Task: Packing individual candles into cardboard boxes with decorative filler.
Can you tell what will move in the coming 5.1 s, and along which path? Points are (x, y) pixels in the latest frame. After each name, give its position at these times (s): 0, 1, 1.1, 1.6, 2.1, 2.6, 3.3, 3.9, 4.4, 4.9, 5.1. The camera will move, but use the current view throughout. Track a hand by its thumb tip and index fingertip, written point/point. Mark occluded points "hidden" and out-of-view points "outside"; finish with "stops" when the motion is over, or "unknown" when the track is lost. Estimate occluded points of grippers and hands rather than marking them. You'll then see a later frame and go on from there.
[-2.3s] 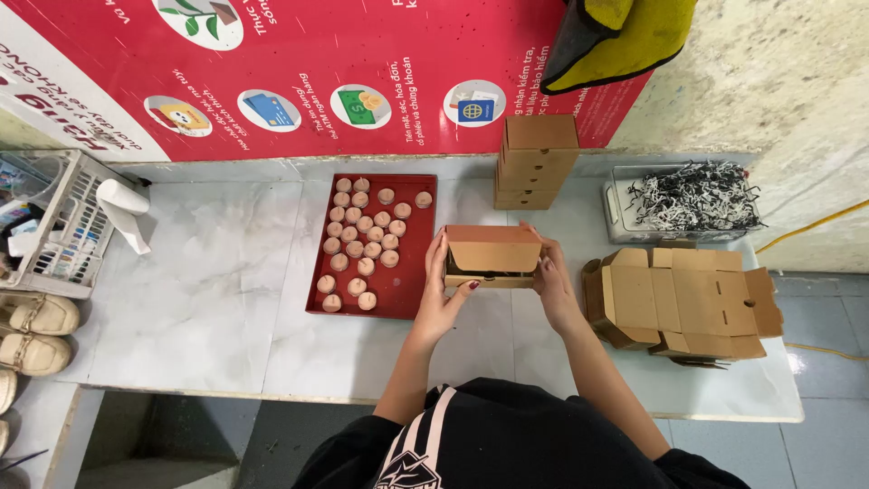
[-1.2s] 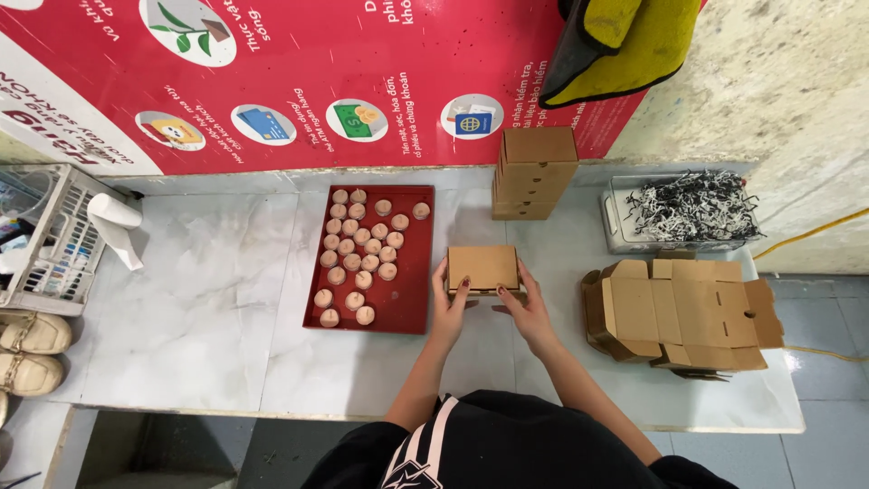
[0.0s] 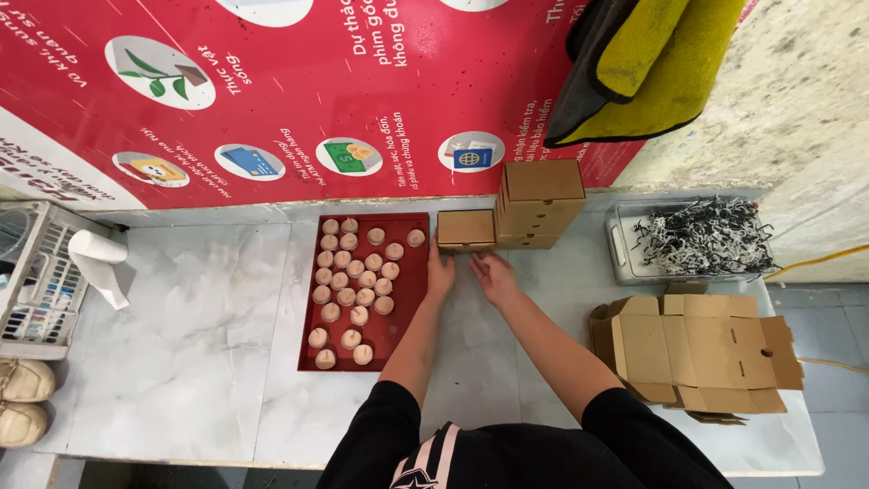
brown folding cardboard box: (703, 349) (703, 349) (697, 354) (709, 341) (629, 307) (598, 341) (516, 302) (515, 324) (515, 324) (510, 314) (516, 316)
left hand: (451, 253)/(433, 234) (514, 306)/(516, 291) (542, 328)/(549, 315) (648, 406)/(630, 348) (566, 334)/(567, 330) (534, 333)/(540, 324) (481, 351)/(472, 332) (502, 386)/(484, 324) (503, 413)/(491, 323) (508, 373)/(492, 323) (509, 378)/(505, 342)
right hand: (483, 257)/(480, 248) (609, 361)/(628, 346) (610, 362)/(626, 345) (662, 327)/(651, 330) (651, 403)/(624, 378) (591, 401)/(575, 367) (562, 341)/(559, 331) (557, 364)/(548, 301) (551, 362)/(536, 308) (540, 332)/(536, 306) (540, 362)/(540, 317)

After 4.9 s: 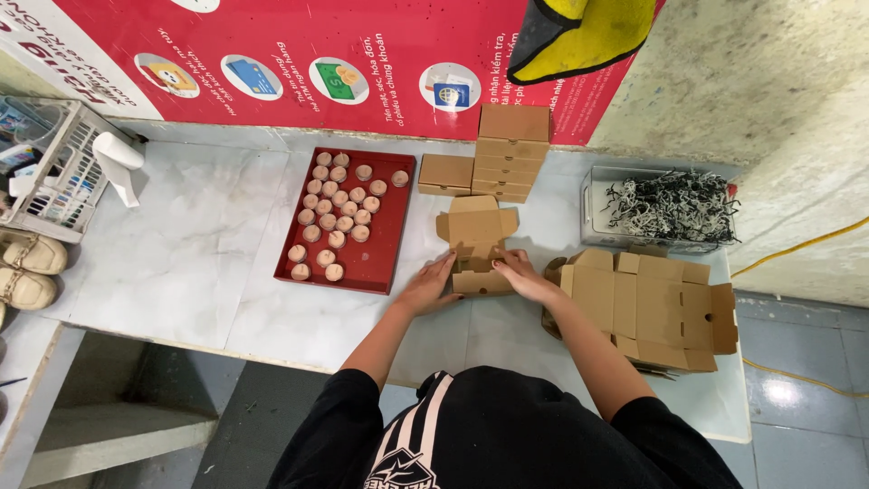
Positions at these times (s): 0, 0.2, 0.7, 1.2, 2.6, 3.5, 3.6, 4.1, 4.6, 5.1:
tuft of black and white shredded paper: hidden hidden hidden hidden (555, 182) (464, 262) (471, 262) (477, 260) (473, 269) (474, 273)
left hand: (459, 298)/(453, 252) (459, 301)/(460, 269) (463, 297)/(460, 289) (460, 294)/(456, 261) (544, 180)/(549, 178) (458, 253)/(456, 241) (469, 260)/(472, 246) (467, 257)/(479, 243) (463, 266)/(471, 254) (456, 274)/(465, 256)
right hand: (494, 266)/(498, 247) (488, 289)/(496, 253) (492, 300)/(493, 291) (622, 226)/(632, 214) (642, 226)/(642, 224) (497, 258)/(491, 228) (481, 257)/(476, 229) (487, 253)/(483, 243) (482, 268)/(480, 258) (495, 275)/(485, 274)

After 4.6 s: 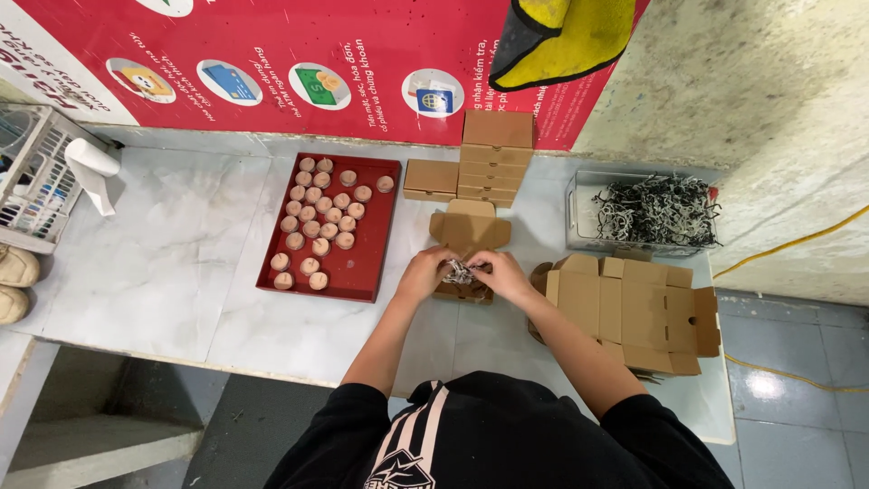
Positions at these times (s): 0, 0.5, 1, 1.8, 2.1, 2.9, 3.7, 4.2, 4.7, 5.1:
small clear plastic bag: hidden hidden hidden (597, 209) (608, 202) (501, 262) (428, 267) (383, 297) (341, 283) (290, 238)
left hand: (451, 269)/(458, 257) (444, 277)/(453, 259) (477, 294)/(465, 275) (478, 295)/(467, 265) (476, 297)/(464, 264) (444, 257)/(467, 260) (424, 272)/(426, 269) (379, 295)/(378, 280) (317, 270)/(317, 271) (282, 246)/(275, 242)
right hand: (470, 271)/(467, 261) (483, 278)/(473, 277) (551, 207)/(546, 198) (600, 215)/(619, 213) (623, 208)/(630, 201) (526, 266)/(527, 263) (445, 281)/(436, 262) (395, 295)/(392, 288) (367, 306)/(372, 305) (339, 258)/(349, 241)

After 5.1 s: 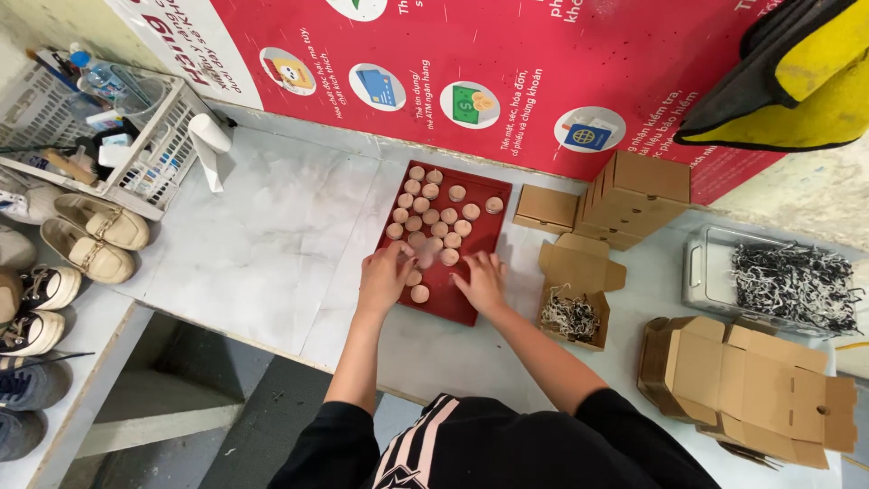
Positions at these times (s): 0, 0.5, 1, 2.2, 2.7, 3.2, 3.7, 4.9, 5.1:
brown folding cardboard box: (577, 296) (577, 296) (577, 296) (577, 296) (577, 296) (577, 296) (581, 298) (593, 310) (598, 303)
small clear plastic bag: (424, 253) (432, 254) (552, 277) (661, 333) (621, 316) (601, 316) (589, 320) (614, 329) (614, 329)
pink tealight candle: (449, 257) (469, 252) (588, 275) (610, 314) (597, 309) (584, 317) (573, 324) (584, 315) (587, 312)
left hand: (414, 259)/(408, 254) (421, 263)/(418, 258) (531, 276)/(534, 272) (611, 300)/(616, 290) (575, 296)/(573, 292) (563, 306)/(555, 304) (550, 318)/(548, 288) (564, 336)/(538, 260) (566, 339)/(549, 264)
right hand: (452, 275)/(463, 258) (463, 263)/(476, 248) (598, 293)/(606, 272) (641, 305)/(632, 297) (633, 323)/(626, 316) (621, 318)/(622, 317) (603, 325)/(616, 311) (659, 312)/(667, 278) (653, 318)/(642, 290)

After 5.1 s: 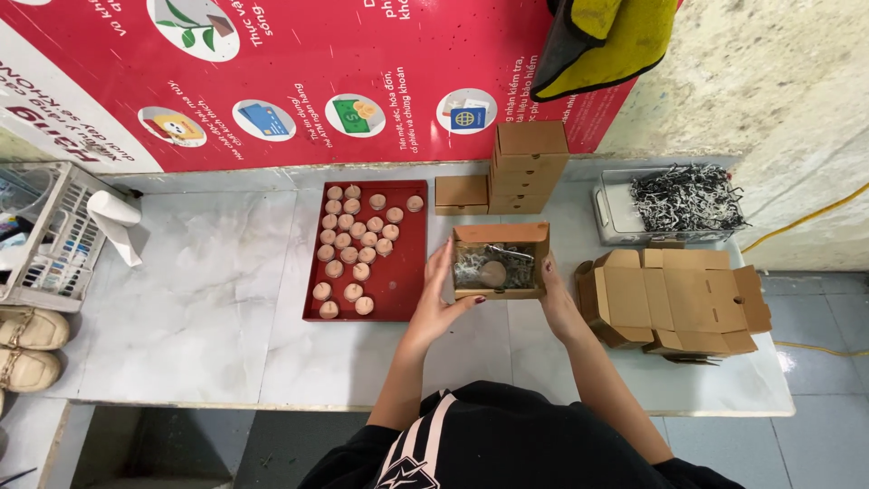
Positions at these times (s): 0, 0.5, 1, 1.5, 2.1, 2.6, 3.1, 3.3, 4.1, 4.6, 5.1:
brown folding cardboard box: (500, 262) (495, 266) (489, 265) (478, 263) (452, 203) (456, 189) (458, 181) stops
brown folding cardboard box: (680, 299) (680, 299) (680, 299) (680, 299) (680, 299) (680, 299) (680, 299) (677, 288) (580, 226) (498, 281) (494, 275)
left hand: (483, 303)/(447, 240) (477, 294)/(448, 243) (463, 284)/(445, 244) (451, 282)/(440, 257) (429, 217)/(421, 202) (437, 207)/(429, 189) (486, 250)/(478, 232) (554, 283)/(560, 274) (533, 272)/(532, 259) (438, 251)/(443, 241) (459, 306)/(454, 276)
right hand: (549, 261)/(539, 241) (559, 264)/(536, 233) (518, 285)/(519, 246) (515, 282)/(523, 248) (473, 219)/(468, 222) (481, 231)/(477, 226) (588, 293)/(606, 289) (598, 288)/(605, 288) (561, 275)/(548, 265) (539, 288)/(542, 278) (530, 284)/(536, 286)

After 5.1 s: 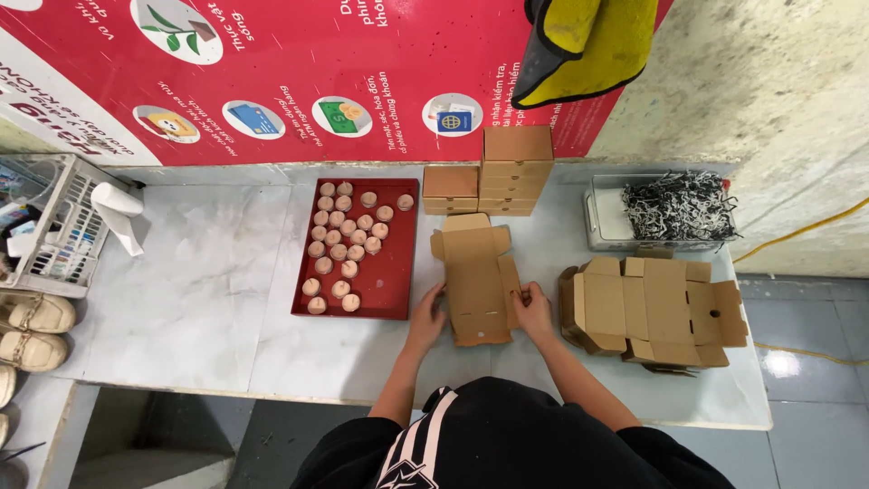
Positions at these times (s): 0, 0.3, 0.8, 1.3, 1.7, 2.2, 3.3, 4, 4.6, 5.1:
brown folding cardboard box: (477, 280) (475, 274) (485, 275) (484, 268) (488, 266) stops
tuft of black and white shredded paper: hidden hidden hidden hidden hidden hidden (652, 197) (613, 203) (486, 244) (492, 269)
left hand: (439, 309)/(437, 279) (460, 316)/(446, 258) (457, 338)/(457, 261) (464, 314)/(459, 267) (469, 309)/(472, 290) (475, 310)/(471, 285) (647, 222)/(641, 180) (610, 198)/(612, 191) (474, 243)/(485, 227) (493, 275)/(501, 254)
right hand: (513, 290)/(519, 293) (516, 297)/(509, 274) (504, 310)/(508, 265) (512, 282)/(512, 263) (505, 307)/(506, 289) (528, 302)/(531, 276) (662, 190)/(662, 190) (620, 224)/(636, 181) (619, 211)/(621, 192) (508, 285)/(503, 254)

